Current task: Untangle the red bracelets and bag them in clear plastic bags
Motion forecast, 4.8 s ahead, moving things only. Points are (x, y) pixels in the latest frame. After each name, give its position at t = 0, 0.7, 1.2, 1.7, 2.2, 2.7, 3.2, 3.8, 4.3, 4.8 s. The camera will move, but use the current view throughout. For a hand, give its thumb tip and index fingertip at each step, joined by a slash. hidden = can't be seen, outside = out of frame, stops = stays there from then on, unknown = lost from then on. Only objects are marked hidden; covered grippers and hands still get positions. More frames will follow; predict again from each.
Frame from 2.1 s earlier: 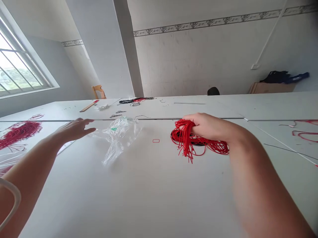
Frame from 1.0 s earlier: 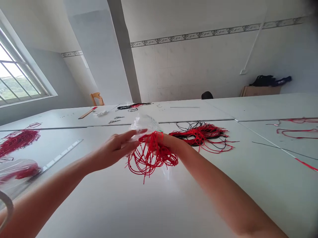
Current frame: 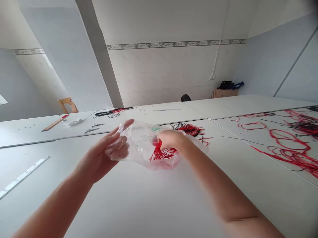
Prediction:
bundle of red cord bracelets: hidden (149, 160) (134, 168) (120, 191) (103, 207) (121, 183) (128, 182) (132, 169) (135, 166) (136, 168)
clear plastic bag: (147, 145) (141, 156) (137, 158) (133, 173) (123, 183) (131, 171) (132, 169) (133, 162) (137, 162) (137, 164)
left hand: (119, 135)/(129, 122) (117, 144)/(129, 139) (103, 147)/(103, 138) (82, 147)/(89, 137) (110, 124)/(119, 121) (138, 142)/(131, 118) (129, 137)/(136, 129) (129, 141)/(127, 139) (126, 146)/(126, 146) (125, 147)/(125, 148)

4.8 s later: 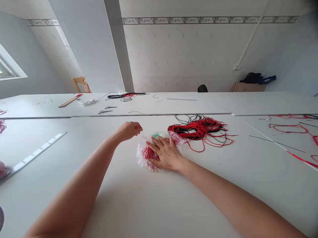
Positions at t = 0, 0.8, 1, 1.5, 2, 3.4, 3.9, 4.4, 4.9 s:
bundle of red cord bracelets: (153, 154) (198, 156) (261, 149) (273, 177) (276, 179) (266, 165) stops
clear plastic bag: (157, 151) (202, 154) (277, 154) (283, 179) (282, 183) (286, 158) stops
red cord bracelet: hidden hidden hidden hidden hidden (202, 104) (213, 76) (186, 85) (169, 133)
left hand: (141, 131)/(141, 132) (138, 129)/(138, 130) (138, 129)/(138, 130) (138, 129)/(139, 131) (137, 130)/(138, 132) (137, 131)/(138, 132) (138, 132)/(136, 131) (140, 129)/(139, 130) (159, 103)/(166, 119)
right hand: (146, 160)/(147, 142) (196, 156)/(190, 143) (256, 148)/(254, 135) (248, 157)/(247, 145) (252, 156)/(251, 149) (211, 85)/(214, 90) (222, 49)/(225, 53) (192, 55)/(197, 59) (172, 113)/(176, 119)

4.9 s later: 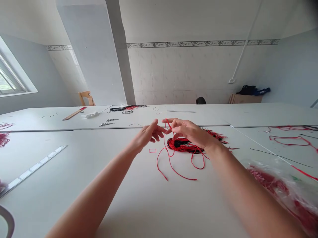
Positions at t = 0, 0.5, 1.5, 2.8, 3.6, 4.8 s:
red cord bracelet: (169, 149) (168, 146) (147, 145) (156, 150) (161, 155) (159, 154)
red cord bracelet: hidden hidden (199, 141) (178, 133) (171, 141) (167, 144)
left hand: (159, 119)/(166, 134) (165, 126)/(164, 130) (144, 114)/(144, 116) (160, 125)/(166, 128) (173, 136)/(175, 140) (165, 127)/(164, 131)
right hand: (171, 129)/(175, 134) (168, 138)/(169, 141) (193, 135)/(198, 137) (181, 122)/(183, 128) (172, 123)/(173, 128) (165, 134)/(165, 138)

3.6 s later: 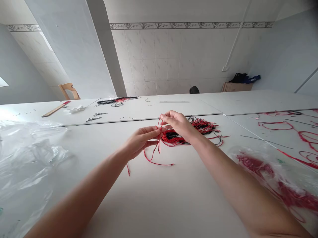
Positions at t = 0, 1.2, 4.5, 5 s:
red cord bracelet: (149, 152) (148, 151) (173, 161) (147, 132)
red cord bracelet: (160, 136) (155, 139) (182, 151) (150, 132)
left hand: (162, 130)/(164, 134) (152, 120)/(153, 125) (134, 187)/(135, 192) (144, 112)/(153, 120)
right hand: (160, 115)/(162, 121) (153, 128)/(153, 133) (159, 119)/(167, 128) (152, 117)/(155, 126)

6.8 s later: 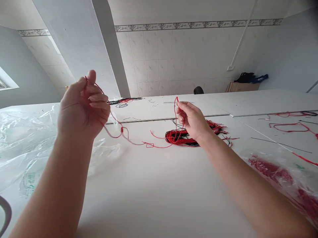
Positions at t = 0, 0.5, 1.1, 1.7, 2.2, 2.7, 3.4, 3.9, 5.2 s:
red cord bracelet: (117, 126) (149, 147) (149, 145) (125, 147) (136, 144) (138, 145) (142, 148) (142, 147) (140, 146)
red cord bracelet: (175, 126) (162, 134) (156, 139) (128, 144) (139, 140) (141, 142) (145, 146) (145, 146) (144, 143)
red cord bracelet: hidden hidden hidden hidden hidden (199, 132) (212, 102) (185, 114) (158, 128)
left hand: (91, 78)/(92, 69) (155, 116)/(158, 117) (149, 110)/(154, 109) (121, 102)/(123, 96) (132, 108)/(129, 105) (140, 112)/(137, 110) (149, 118)/(147, 116) (151, 119)/(150, 118) (139, 108)/(140, 108)
right hand: (178, 103)/(179, 107) (157, 116)/(158, 119) (151, 125)/(158, 134) (179, 134)/(182, 136) (178, 140)/(179, 143) (191, 123)/(193, 126) (225, 76)/(217, 78) (176, 120)/(178, 121) (158, 123)/(157, 128)

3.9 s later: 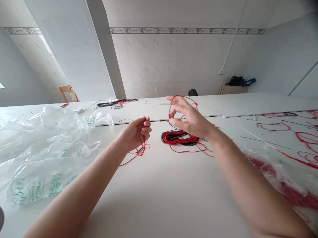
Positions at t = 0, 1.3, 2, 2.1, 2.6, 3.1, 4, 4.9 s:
red cord bracelet: (139, 149) (138, 147) (129, 156) (129, 156) (137, 153) (140, 152) stops
red cord bracelet: (142, 147) (141, 144) (132, 153) (132, 153) (140, 151) (143, 150) stops
red cord bracelet: (180, 116) (155, 129) (144, 149) (146, 150) (149, 151) stops
red cord bracelet: hidden hidden (172, 145) (172, 143) (158, 126) (157, 138) (155, 143) (154, 144)
left hand: (148, 120)/(147, 120) (136, 110)/(137, 111) (136, 116)/(134, 114) (137, 117)/(137, 115) (150, 121)/(154, 122) (153, 119)/(159, 119) (149, 117)/(153, 116) (140, 112)/(144, 111)
right hand: (172, 121)/(174, 122) (155, 125)/(154, 129) (175, 149)/(175, 148) (174, 145)/(174, 144) (158, 129)/(160, 130) (156, 126)/(158, 129) (149, 130)/(150, 133) (145, 131)/(148, 140)

